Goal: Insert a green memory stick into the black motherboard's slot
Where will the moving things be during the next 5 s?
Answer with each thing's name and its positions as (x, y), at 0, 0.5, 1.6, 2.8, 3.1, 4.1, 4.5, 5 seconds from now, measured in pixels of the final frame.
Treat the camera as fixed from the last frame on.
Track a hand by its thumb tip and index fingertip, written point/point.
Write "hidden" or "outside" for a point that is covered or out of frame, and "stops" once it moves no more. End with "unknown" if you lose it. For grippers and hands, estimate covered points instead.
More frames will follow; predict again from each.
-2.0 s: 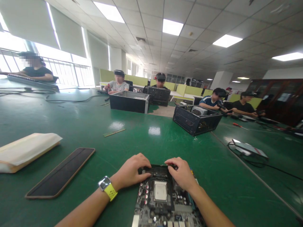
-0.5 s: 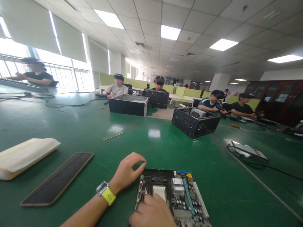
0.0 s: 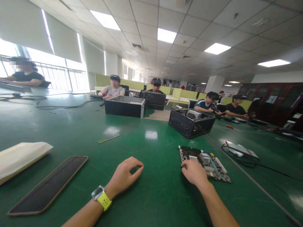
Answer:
black motherboard: (204, 163) (164, 196) (165, 197) (171, 190) (193, 159) (165, 198) stops
green memory stick: (190, 149) (152, 170) (157, 167) (159, 165) stops
left hand: (142, 168)/(144, 169) (148, 185)/(152, 169) (147, 179)/(149, 169) (140, 165)/(141, 167) (141, 167)/(142, 167) (146, 180)/(149, 171) (147, 181)/(152, 168) (147, 182)/(152, 168)
right hand: (186, 168)/(183, 166) (162, 175)/(157, 168) (168, 167)/(164, 167) (140, 213)/(143, 211) (181, 168)/(180, 168) (171, 170)/(168, 171) (171, 167)/(167, 168) (172, 168)/(167, 168)

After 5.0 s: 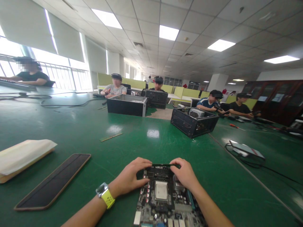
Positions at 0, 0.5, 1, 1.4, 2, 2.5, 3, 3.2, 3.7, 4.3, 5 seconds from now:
black motherboard: (168, 197) (168, 197) (168, 197) (168, 197) (171, 194) (201, 161) (170, 192) stops
green memory stick: (161, 165) (161, 167) (161, 167) (161, 167) (185, 151) (185, 151) (185, 151) (188, 155) (191, 160) (185, 153) (159, 168)
left hand: (149, 180)/(154, 167) (149, 180)/(155, 168) (148, 180)/(154, 169) (148, 179)/(152, 169) (145, 167)/(147, 166) (145, 169)/(148, 167) (149, 180)/(153, 166) (148, 179)/(152, 167) (149, 179)/(152, 170) (148, 178)/(151, 168) (148, 168)/(149, 172)
right hand: (174, 166)/(169, 167) (173, 168)/(169, 168) (174, 168)/(169, 168) (173, 167)/(170, 165) outside/(138, 219) (183, 167)/(183, 168) (166, 170)/(163, 168) (180, 160)/(177, 151) (194, 162)/(190, 158) (184, 153)/(182, 152) (169, 164)/(171, 165)

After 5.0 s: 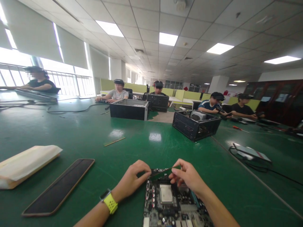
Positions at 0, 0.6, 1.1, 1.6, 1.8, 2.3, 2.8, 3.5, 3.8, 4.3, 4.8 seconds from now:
green memory stick: (162, 173) (162, 168) (162, 168) (164, 166) (168, 167) (162, 173) (164, 168) (164, 169) (164, 171) stops
left hand: (151, 173)/(152, 176) (149, 169)/(152, 171) (149, 169)/(153, 171) (151, 171)/(152, 173) (156, 177)/(157, 179) (155, 172)/(154, 173) (153, 168)/(156, 170) (152, 168)/(155, 171) (153, 168)/(154, 172) (153, 170)/(155, 172) (151, 166)/(154, 171)
right hand: (172, 168)/(174, 169) (175, 167)/(172, 167) (175, 169)/(173, 170) (176, 163)/(174, 161) (167, 172)/(164, 171) (171, 173)/(168, 175) (177, 168)/(172, 167) (177, 168)/(172, 168) (178, 169)/(172, 165) (179, 169)/(175, 169) (177, 171)/(175, 171)

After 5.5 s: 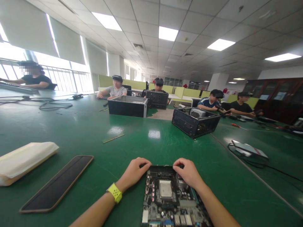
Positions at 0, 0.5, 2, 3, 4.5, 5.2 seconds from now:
black motherboard: (173, 194) (173, 194) (193, 166) (170, 200) (175, 191) (177, 183)
green memory stick: (162, 168) (162, 167) (181, 150) (157, 172) (192, 143) (192, 143)
left hand: (150, 164)/(152, 168) (151, 165)/(153, 166) (146, 163)/(147, 164) (148, 180)/(150, 169) (145, 161)/(147, 165) (151, 173)/(153, 162)
right hand: (176, 167)/(174, 169) (174, 165)/(173, 163) (172, 175)/(172, 177) (170, 172)/(167, 168) (143, 218)/(147, 214) (149, 210)/(147, 200)

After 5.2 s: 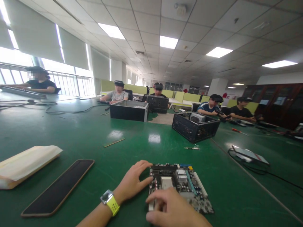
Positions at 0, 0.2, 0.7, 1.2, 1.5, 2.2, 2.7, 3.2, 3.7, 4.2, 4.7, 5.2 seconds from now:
black motherboard: (177, 188) (174, 191) (173, 187) (173, 189) (174, 190) (172, 195) (171, 201) stops
green memory stick: (192, 148) (192, 148) (190, 149) (188, 150) (186, 150) (170, 162) (170, 164) (174, 158) (169, 161) (161, 168) (160, 173) (160, 177)
left hand: (151, 178)/(154, 166) (152, 187)/(157, 167) (151, 189)/(155, 167) (150, 189)/(154, 168) (149, 191)/(153, 172) (148, 195)/(152, 168) (151, 181)/(153, 173) (146, 175)/(148, 174) (146, 175)/(148, 174) (147, 175)/(150, 165) (149, 173)/(151, 174) (148, 179)/(149, 180)
right hand: (149, 216)/(147, 205) (178, 160)/(175, 159) (194, 152)/(191, 150) unknown

